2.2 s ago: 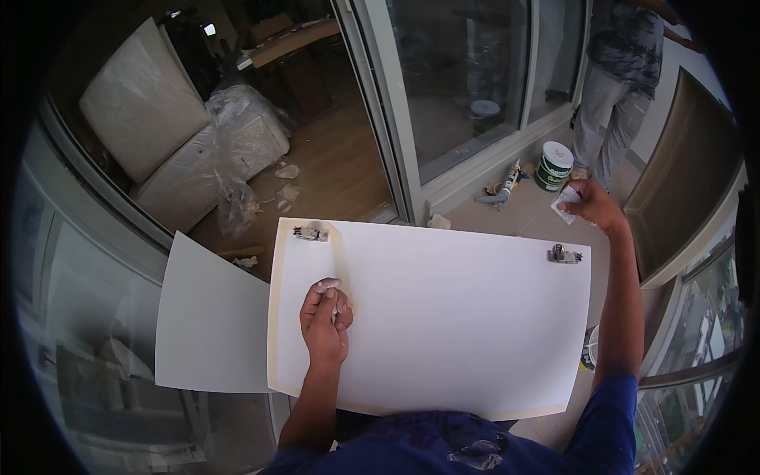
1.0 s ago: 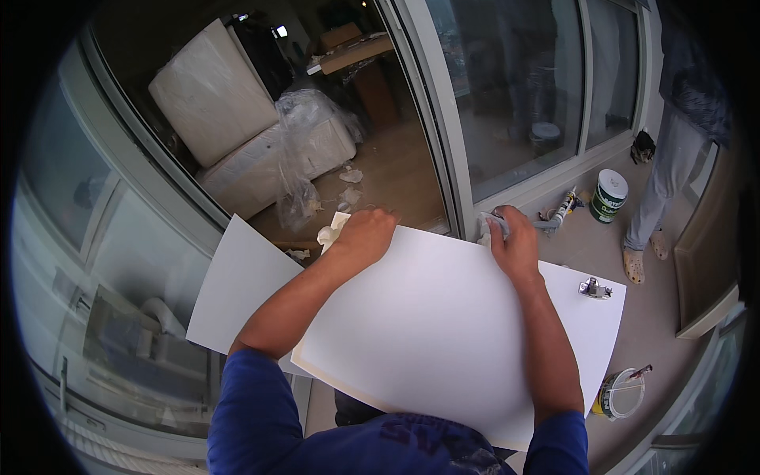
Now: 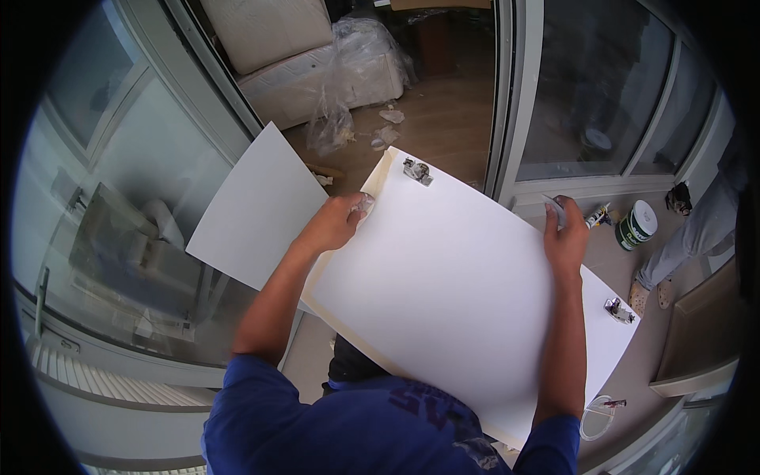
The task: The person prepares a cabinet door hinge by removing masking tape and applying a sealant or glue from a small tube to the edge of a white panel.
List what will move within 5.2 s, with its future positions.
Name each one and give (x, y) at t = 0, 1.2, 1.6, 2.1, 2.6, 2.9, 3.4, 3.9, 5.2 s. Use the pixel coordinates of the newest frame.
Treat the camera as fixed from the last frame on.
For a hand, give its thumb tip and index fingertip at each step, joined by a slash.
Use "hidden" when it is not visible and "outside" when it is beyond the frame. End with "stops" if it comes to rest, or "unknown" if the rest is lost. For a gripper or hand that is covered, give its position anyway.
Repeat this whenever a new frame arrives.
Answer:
folded gray sandpaper: (555, 210) (440, 164) (404, 140) (416, 149) (440, 154) (445, 166) (434, 155) (453, 173) (389, 149)
crumpled masking tape: (362, 204) (327, 257) (335, 250) (332, 252) (339, 246) (331, 251) (334, 249) (330, 253) (328, 254)
left hand: (361, 214)/(368, 203) (382, 266)/(368, 278) (388, 264)/(374, 274) (385, 266)/(372, 276) (389, 262)/(375, 272) (386, 263)/(372, 273) (387, 262)/(374, 273) (382, 266)/(368, 277) (382, 266)/(369, 277)
right hand: (553, 206)/(558, 199) (427, 170)/(430, 166) (395, 147)/(399, 146) (408, 158)/(414, 154) (431, 164)/(437, 160) (436, 171)/(443, 166) (422, 162)/(430, 157) (444, 183)/(449, 176) (398, 158)/(399, 162)

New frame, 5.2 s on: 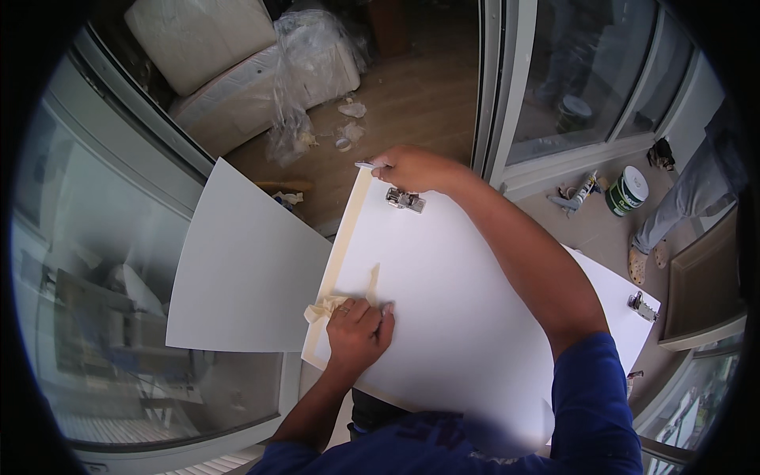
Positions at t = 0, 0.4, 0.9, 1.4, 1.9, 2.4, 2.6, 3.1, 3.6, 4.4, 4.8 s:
white cabinet door with hinges: (463, 316) (462, 317) (478, 319) (483, 317) (477, 325) (488, 327) (498, 330) (513, 341) (507, 335) (501, 330) (500, 330)
folded gray sandpaper: (368, 165) (365, 164) (535, 234) (441, 181) (437, 191) (583, 256) (607, 273) (548, 244) (576, 252) (582, 253) (477, 201)
crumpled masking tape: (322, 309) (320, 309) (320, 311) (330, 298) (318, 313) (322, 305) (327, 309) (403, 330) (438, 342) (445, 356) (461, 357)
left hand: (386, 309)/(375, 325) (385, 308)/(374, 324) (378, 311)/(368, 328) (389, 301)/(377, 317) (379, 310)/(369, 327) (379, 307)/(367, 324) (370, 308)/(360, 326) (428, 347)/(411, 364) (435, 341)/(406, 361) (446, 343)/(418, 361) (462, 352)/(436, 363)
right hand: (380, 176)/(381, 179) (379, 175)/(375, 173) (540, 250)/(527, 230) (446, 198)/(430, 182) (447, 202)/(438, 198) (582, 270)/(578, 260) (611, 284)/(608, 276) (554, 256)/(549, 244) (574, 259)/(579, 241) (576, 261)/(575, 246) (475, 213)/(477, 198)

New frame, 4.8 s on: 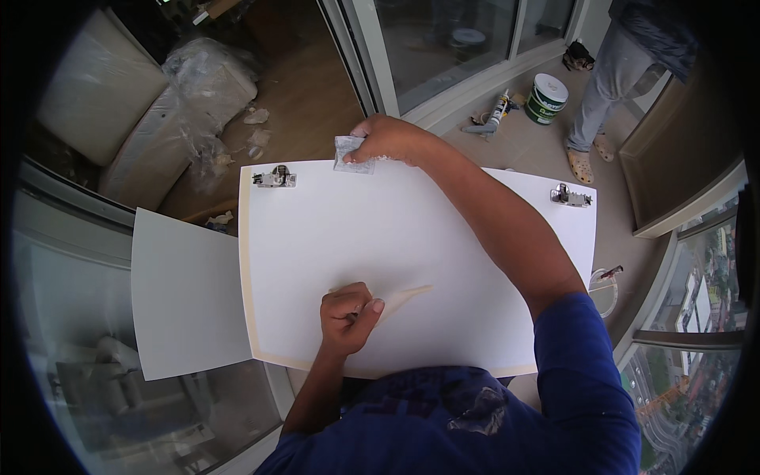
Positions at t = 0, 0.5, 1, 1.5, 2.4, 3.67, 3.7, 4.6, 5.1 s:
folded gray sandpaper: (351, 154) (455, 159) (550, 159) (361, 157) (483, 171) (458, 181) (460, 183) (496, 133) (518, 137)
crumpled masking tape: (380, 305) (384, 311) (342, 293) (343, 292) (348, 290) (451, 218) (452, 217) (481, 173) (508, 173)
left hand: (378, 300)/(358, 319) (379, 308)/(357, 323) (381, 311)/(360, 322) (378, 310)/(356, 322) (385, 311)/(363, 321) (476, 215)/(468, 212) (476, 217)/(467, 214) (463, 195)/(466, 166) (469, 185)/(472, 170)
right hand: (350, 165)/(354, 152) (454, 171)/(454, 156) (555, 167)/(555, 158) (381, 168)/(385, 163) (491, 178)/(479, 171) (460, 172)/(446, 170) (464, 170)/(449, 166) (511, 140)/(495, 135) (534, 146)/(528, 132)

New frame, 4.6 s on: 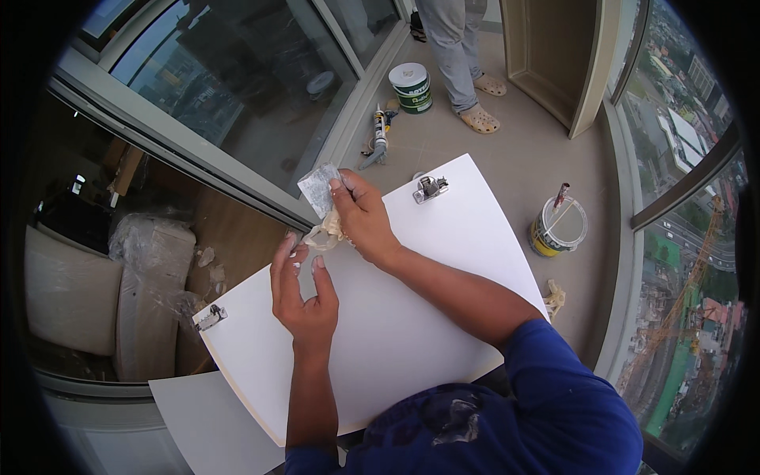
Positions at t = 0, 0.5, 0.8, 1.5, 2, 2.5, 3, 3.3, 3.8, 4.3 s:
white cabinet door with hinges: (380, 315) (381, 316) (378, 316) (376, 314) (366, 322) (366, 322) (367, 320) (370, 318) (367, 321) (369, 315)
folded gray sandpaper: (318, 188) (327, 181) (329, 180) (303, 231) (346, 173) (333, 189) (331, 219) (312, 237) (327, 233) (295, 243)
crumpled masking tape: (329, 228) (339, 216) (343, 209) (349, 210) (353, 211) (348, 223) (353, 229) (357, 234) (362, 239) hidden
left hand: (318, 260)/(302, 239) (348, 233)/(345, 218) (366, 195)/(359, 176) (334, 226)/(338, 217) (277, 261)/(281, 254) (303, 252)/(308, 240) (294, 262)/(287, 249) (279, 259)/(274, 247) (259, 267)/(258, 253) (274, 265)/(277, 251)
right hand: (332, 184)/(322, 188) (343, 177)/(336, 167) (349, 179)/(342, 166) (322, 228)/(311, 217) (355, 172)/(350, 166) (342, 185)/(340, 180) (340, 220)/(328, 215) (330, 233)/(318, 231) (338, 227)/(327, 225) (318, 233)/(305, 235)

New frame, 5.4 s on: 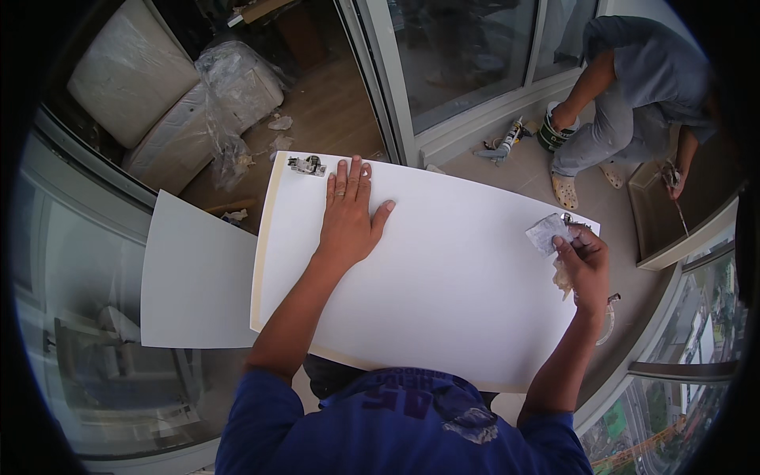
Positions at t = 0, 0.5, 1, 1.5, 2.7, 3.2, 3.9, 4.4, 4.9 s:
white cabinet door with hinges: (418, 275) (396, 271) (394, 283) (409, 283) (425, 283) (405, 262) (402, 290) (400, 296) (363, 297)
folded gray sandpaper: (547, 233) (506, 203) (481, 167) (484, 166) (428, 212) (446, 183) (460, 163) (396, 194) (331, 250)
crumpled masking tape: (562, 277) (518, 240) (483, 210) (497, 209) (454, 186) (442, 180) (454, 197) (386, 228) (277, 283)
left hand: (388, 204)/(366, 167) (428, 271)/(422, 234) (265, 283)/(234, 274) (260, 283)/(244, 283) (280, 264)/(281, 271) (279, 288)/(278, 295) (285, 323)/(279, 322) (299, 332)/(287, 327) (330, 286)/(311, 265)
right hand: (555, 236)/(556, 232) (514, 203)/(513, 199) (487, 174)/(485, 168) (491, 176)/(482, 160) (443, 214)/(442, 207) (447, 183)/(444, 174) (464, 173)/(457, 160) (403, 197)/(393, 188) (335, 257)/(327, 245)

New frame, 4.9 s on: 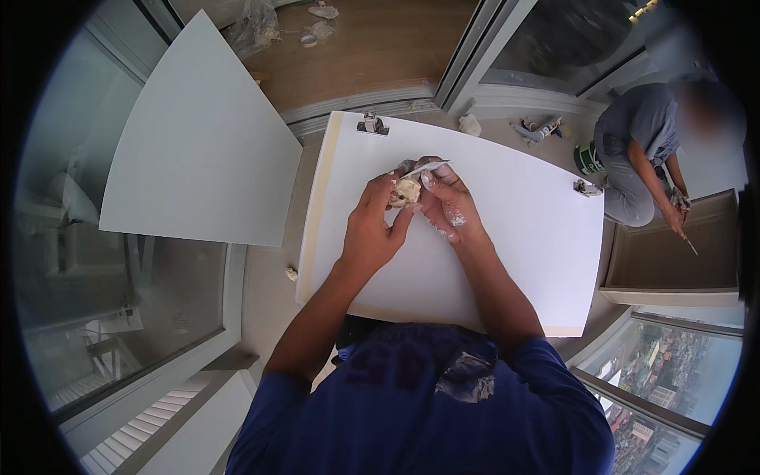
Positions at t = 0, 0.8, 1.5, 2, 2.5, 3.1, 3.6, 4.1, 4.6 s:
white cabinet door with hinges: (449, 232) (435, 214) (445, 214) (450, 210) (460, 217) (472, 220) (468, 221) (471, 220) (461, 220)
folded gray sandpaper: (425, 167) (507, 114) (499, 120) (485, 120) (476, 125) stops
crumpled masking tape: (406, 191) (257, 224) (275, 250) (275, 250) (275, 250) (275, 250) (275, 250) (275, 250) hidden
left hand: (409, 206)/(397, 175) (271, 222)/(266, 215) (278, 253)/(266, 244) (362, 113)/(361, 104) (366, 105)/(363, 100) (370, 104)/(365, 98) (358, 101)/(353, 102) (358, 105)/(351, 102) (354, 104)/(358, 100)
right hand: (429, 177)/(420, 161) (506, 122)/(501, 116) (499, 128)/(497, 125) (489, 125)/(484, 125) (484, 128)/(479, 127) (479, 129)/(475, 130) (481, 129)/(476, 127) stops

